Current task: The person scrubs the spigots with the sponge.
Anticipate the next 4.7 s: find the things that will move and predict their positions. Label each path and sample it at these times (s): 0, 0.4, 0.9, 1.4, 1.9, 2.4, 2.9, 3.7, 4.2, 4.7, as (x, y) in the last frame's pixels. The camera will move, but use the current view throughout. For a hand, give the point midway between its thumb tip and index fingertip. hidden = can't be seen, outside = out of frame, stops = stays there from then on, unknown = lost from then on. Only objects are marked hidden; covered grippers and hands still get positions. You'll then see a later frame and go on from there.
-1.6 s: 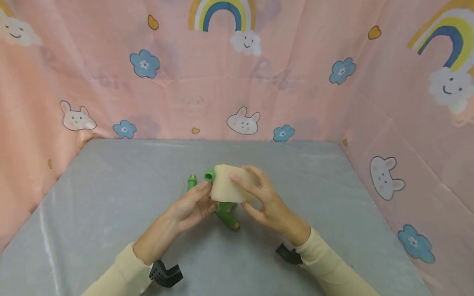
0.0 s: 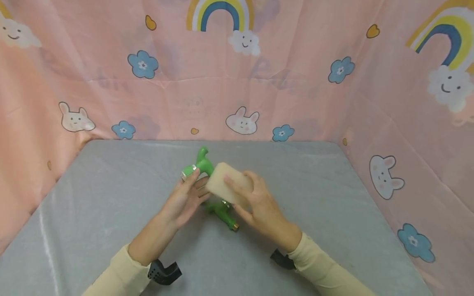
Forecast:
green spigot: (203, 165) (188, 164) (188, 174) (183, 172) (190, 165) (180, 158) (174, 163) (167, 169) (169, 176) (169, 178)
beige sponge: (228, 184) (226, 187) (220, 189) (235, 179) (221, 190) (240, 176) (248, 172) (250, 172) (253, 174) (256, 177)
left hand: (212, 167) (208, 166) (213, 176) (205, 167) (207, 167) (193, 164) (182, 170) (174, 175) (174, 182) (175, 185)
right hand: (235, 192) (235, 194) (230, 198) (243, 186) (231, 197) (248, 181) (255, 177) (257, 177) (260, 177) (262, 179)

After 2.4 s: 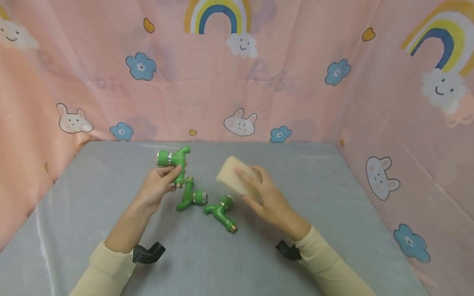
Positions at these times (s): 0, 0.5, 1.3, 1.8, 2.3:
green spigot: (178, 160) (172, 164) (165, 170) (167, 177) (167, 179)
beige sponge: (238, 177) (245, 173) (248, 174) (251, 175) (253, 178)
left hand: (191, 166) (180, 172) (172, 177) (172, 183) (173, 186)
right hand: (245, 182) (252, 178) (255, 179) (257, 178) (259, 180)

